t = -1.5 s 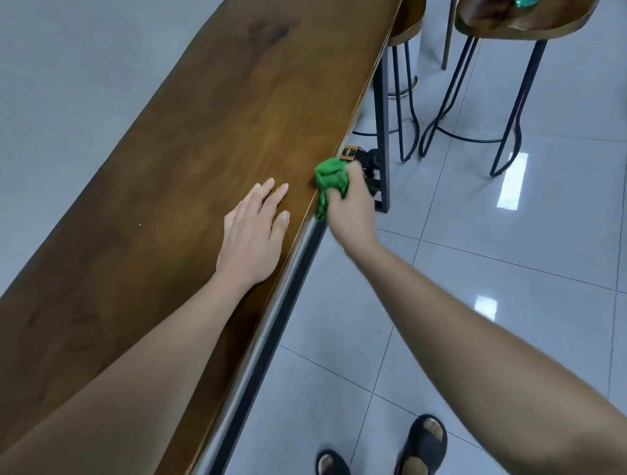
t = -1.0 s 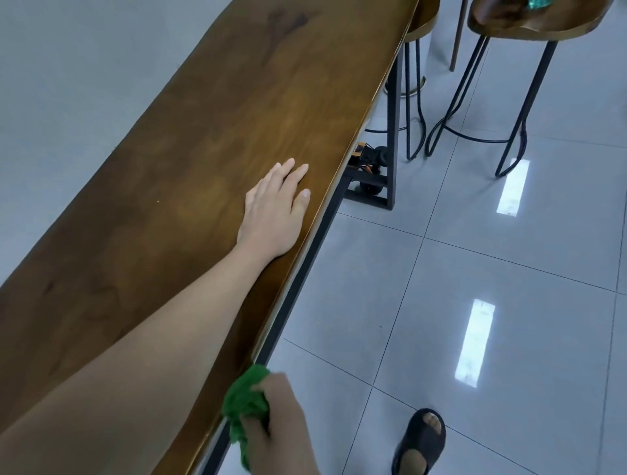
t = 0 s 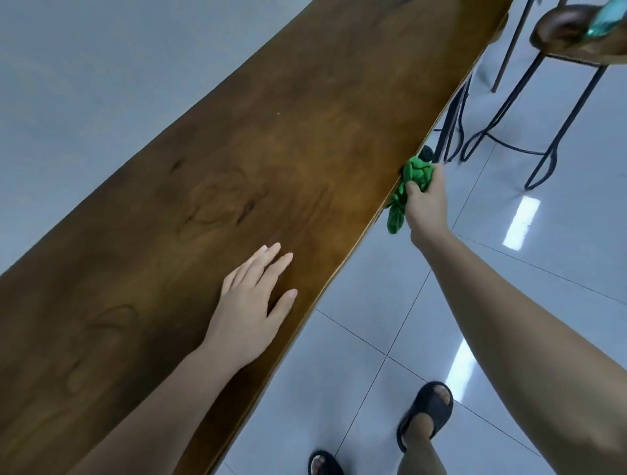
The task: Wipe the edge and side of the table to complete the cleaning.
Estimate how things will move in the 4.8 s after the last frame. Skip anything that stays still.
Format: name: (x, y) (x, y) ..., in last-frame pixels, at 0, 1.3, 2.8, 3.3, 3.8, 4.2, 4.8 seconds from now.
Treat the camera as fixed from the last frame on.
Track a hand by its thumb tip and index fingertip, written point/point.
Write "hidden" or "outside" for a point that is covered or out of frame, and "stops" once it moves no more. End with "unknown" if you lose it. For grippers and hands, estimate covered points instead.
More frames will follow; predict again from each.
green cleaning cloth: (410, 186) (321, 324) outside outside outside outside outside
left hand: (293, 284)/(289, 253) (283, 305)/(283, 268) outside outside outside outside outside
right hand: (415, 189)/(416, 175) (325, 332)/(322, 315) outside outside outside outside outside

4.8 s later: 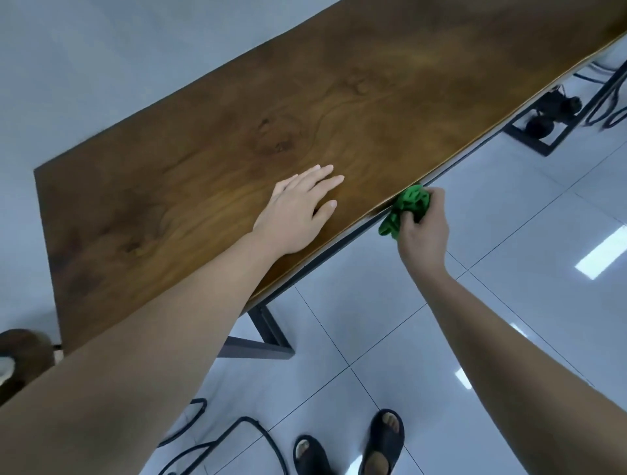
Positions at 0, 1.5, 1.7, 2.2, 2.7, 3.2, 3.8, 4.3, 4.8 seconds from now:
green cleaning cloth: (407, 207) (242, 331) (213, 344) outside outside outside (29, 295) (33, 198) (31, 197)
left hand: (334, 198)/(339, 176) (111, 328)/(115, 297) (110, 329)/(115, 298) (44, 365)/(31, 333) outside/(19, 437) outside (13, 300)/(22, 290) (16, 197)/(21, 198) (26, 202)/(44, 200)
right hand: (416, 221)/(415, 200) (252, 336)/(251, 321) (226, 350)/(221, 339) (67, 463)/(28, 470) outside (26, 401)/(8, 403) (39, 206)/(37, 186) (41, 204)/(47, 187) (41, 204)/(46, 187)

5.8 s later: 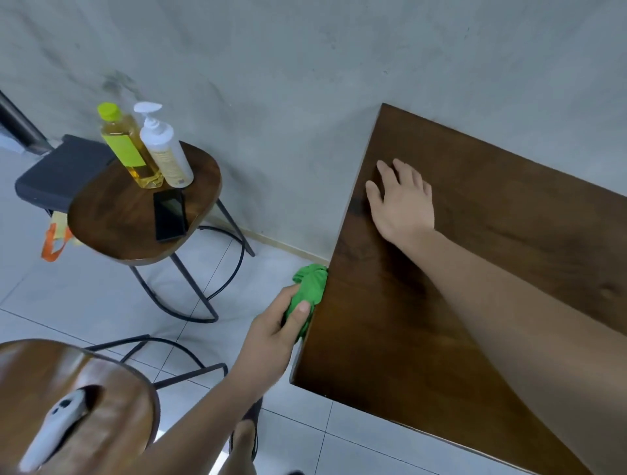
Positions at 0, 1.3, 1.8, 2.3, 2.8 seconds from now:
green cleaning cloth: (309, 293) (343, 195) (295, 331) (293, 331) (446, 313)
left hand: (306, 304)/(318, 294) (343, 195)/(350, 189) (293, 344)/(304, 335) (277, 351)/(286, 319) (425, 317)/(450, 297)
right hand: (373, 179)/(383, 160) (374, 179)/(385, 161) (375, 184)/(384, 167) (378, 184)/(386, 168) (451, 221)/(448, 203)

